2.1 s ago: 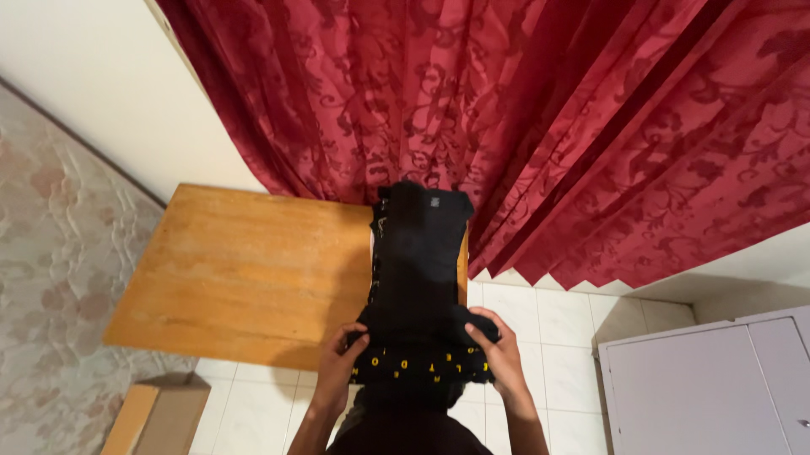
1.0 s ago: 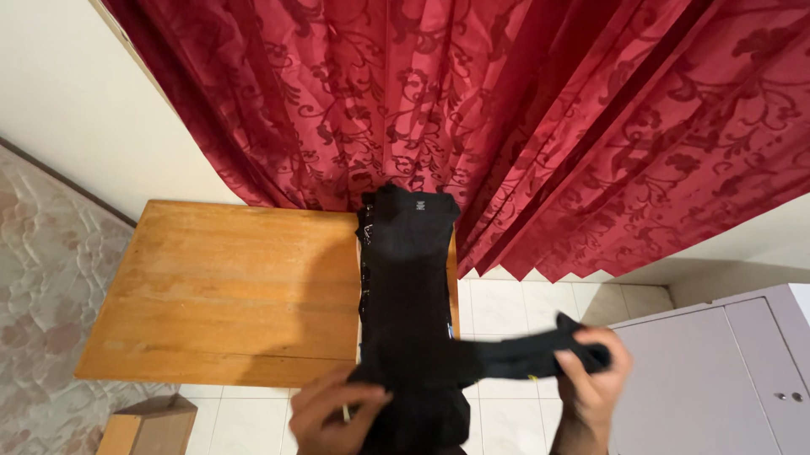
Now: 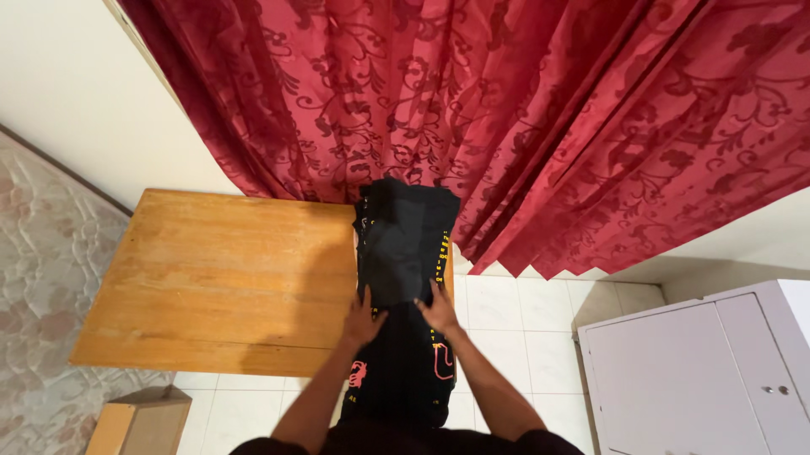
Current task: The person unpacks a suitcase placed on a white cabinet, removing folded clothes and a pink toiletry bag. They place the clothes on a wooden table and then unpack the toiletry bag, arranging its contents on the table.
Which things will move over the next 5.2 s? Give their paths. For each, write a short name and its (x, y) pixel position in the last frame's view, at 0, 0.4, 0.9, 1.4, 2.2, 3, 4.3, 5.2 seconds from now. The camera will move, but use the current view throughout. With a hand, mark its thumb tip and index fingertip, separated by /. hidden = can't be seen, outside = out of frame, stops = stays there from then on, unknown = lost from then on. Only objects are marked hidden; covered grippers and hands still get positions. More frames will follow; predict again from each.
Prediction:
left hand: (392, 309)/(366, 278) (385, 344)/(355, 320) (379, 380)/(357, 370) (383, 437)/(356, 417) outside outside outside outside
right hand: (412, 293)/(433, 269) (420, 327)/(440, 303) (423, 369)/(450, 341) (428, 407)/(452, 367) outside outside outside outside

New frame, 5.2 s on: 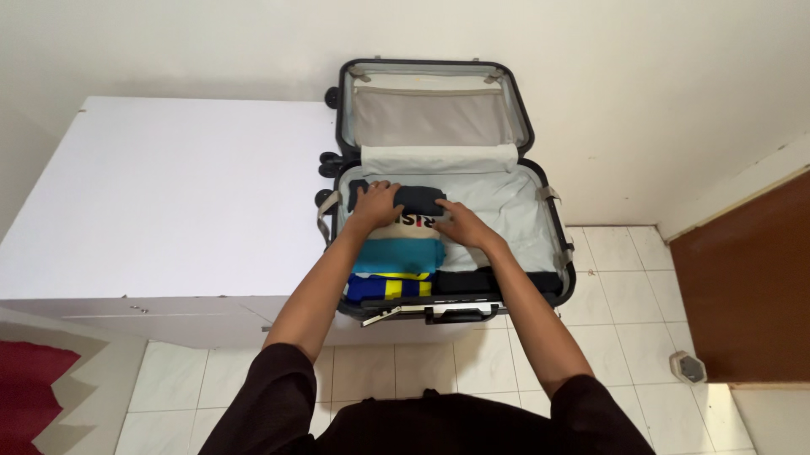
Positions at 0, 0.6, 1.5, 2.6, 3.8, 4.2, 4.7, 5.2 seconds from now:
plain charcoal T-shirt: (402, 198) (399, 202) (415, 215) (376, 382) outside outside outside outside
left hand: (401, 208)/(397, 182) (399, 216)/(393, 185) (407, 206)/(413, 205) (303, 446)/(309, 413) outside outside outside outside
right hand: (435, 226)/(437, 200) (430, 220)/(433, 191) (428, 188)/(442, 152) (412, 361)/(426, 337) outside outside outside outside

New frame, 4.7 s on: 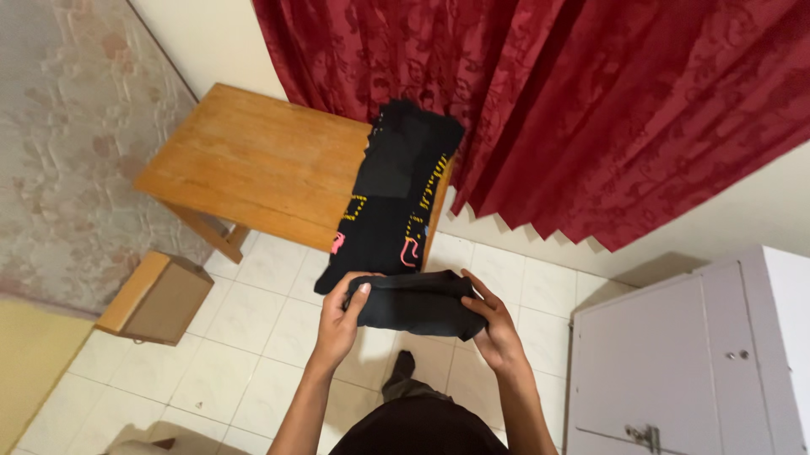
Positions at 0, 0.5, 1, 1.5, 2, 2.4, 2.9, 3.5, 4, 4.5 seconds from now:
plain charcoal T-shirt: (415, 305) (388, 263) (357, 243) (343, 204) (373, 158) (382, 189) (394, 181) stops
left hand: (367, 283)/(380, 280) (338, 229)/(346, 227) (314, 192)/(323, 193) (301, 137)/(312, 137) (371, 38)/(367, 29) (377, 177)/(369, 155) (370, 211)/(362, 191) (371, 227)/(372, 220) (457, 238)/(461, 241) (577, 367)/(575, 367)
right hand: (465, 299)/(461, 271) (435, 252)/(430, 234) (415, 224)/(414, 206) (411, 188)/(411, 170) (432, 68)/(451, 58) (386, 171)/(409, 158) (381, 205)/(400, 191) (386, 237)/(401, 226) (471, 268)/(468, 264) (587, 426)/(582, 418)

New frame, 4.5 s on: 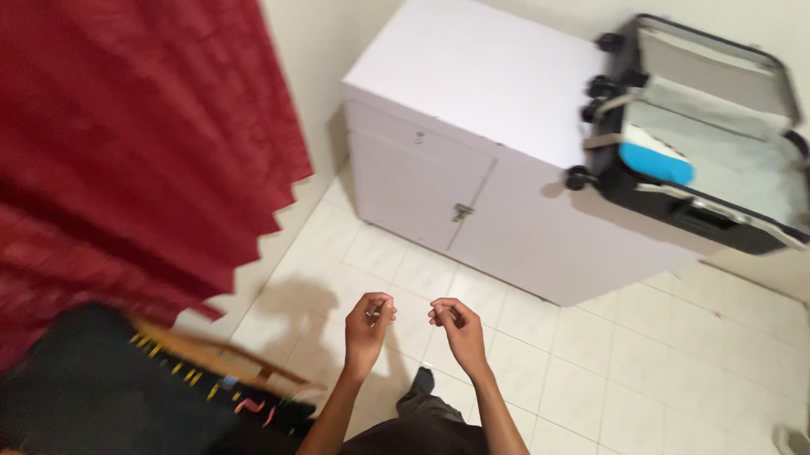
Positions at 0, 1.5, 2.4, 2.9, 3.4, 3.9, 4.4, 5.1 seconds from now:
white T-shirt with black and red lettering: (652, 143) (652, 143) (635, 124) (679, 93) (658, 154) (636, 170) (583, 191) (443, 333)
left hand: (391, 301)/(391, 299) (668, 91)/(669, 95) (652, 103)/(654, 91) (721, 50)/(721, 33) (698, 80)/(684, 75) (691, 114)/(662, 92) (629, 153)/(589, 140) (455, 364)/(413, 362)
right hand: (437, 305)/(431, 304) (741, 129)/(732, 128) (686, 113)/(684, 102) (736, 70)/(734, 54) (745, 100)/(733, 97) (718, 110)/(697, 111) (640, 128)/(618, 130) (462, 294)/(436, 287)

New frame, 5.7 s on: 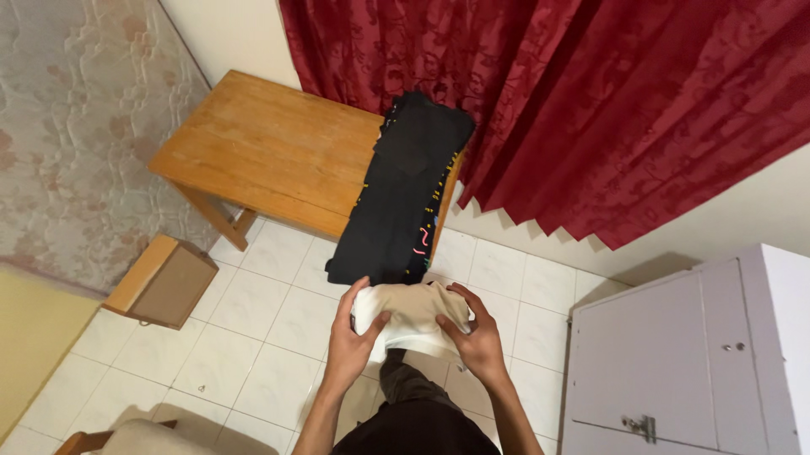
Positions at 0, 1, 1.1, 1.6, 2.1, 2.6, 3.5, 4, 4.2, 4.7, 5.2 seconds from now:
white T-shirt with black and red lettering: (410, 317) (370, 219) (370, 216) (373, 192) (397, 150) (410, 179) (417, 179) (417, 179) (417, 179) (417, 179) hidden
left hand: (388, 315)/(370, 280) (340, 190)/(335, 169) (335, 178)/(333, 155) (343, 134)/(355, 111) (388, 43)/(391, 36) (397, 181)/(397, 162) (368, 223)/(372, 218) (448, 236)/(450, 237) (498, 278)/(498, 279) outside outside
right hand: (438, 317)/(448, 287) (385, 194)/(380, 179) (388, 194)/(382, 176) (401, 144)/(394, 125) (445, 63)/(441, 43) (404, 160)/(422, 144) (396, 247)/(407, 228) (491, 299)/(491, 296) (528, 368)/(525, 365) outside outside

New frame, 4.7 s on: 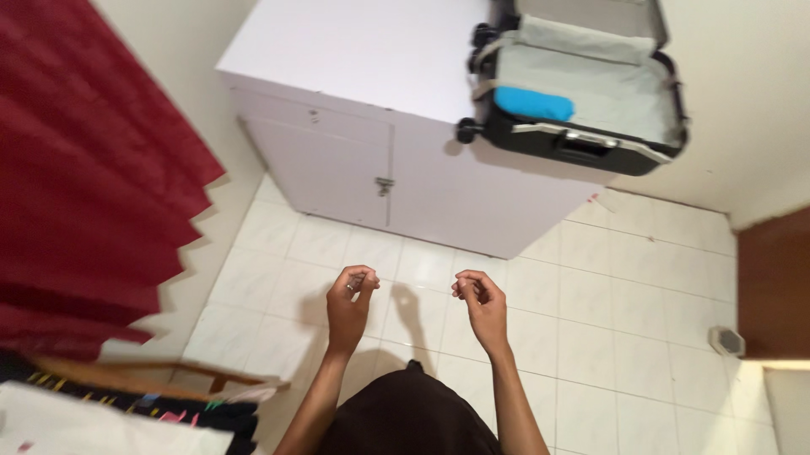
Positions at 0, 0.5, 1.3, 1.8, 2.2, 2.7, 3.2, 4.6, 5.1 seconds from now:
bright blue T-shirt: (533, 104) (533, 104) (533, 104) (536, 74) (527, 84) (558, 44) (562, 54) (382, 232) (280, 394)
left hand: (372, 275)/(374, 276) (493, 205)/(493, 207) (548, 80)/(548, 81) (526, 73)/(531, 53) (521, 80)/(526, 61) (573, 23)/outside (541, 22)/(520, 62) (390, 241)/(366, 233) (256, 454)/(252, 449)
right hand: (460, 281)/(456, 279) (557, 229)/(550, 228) (605, 110)/(600, 109) (566, 56)/(563, 38) (554, 75)/(552, 53) (596, 27)/(593, 13) (612, 17)/(611, 21) (398, 191)/(386, 194) (269, 367)/(259, 366)

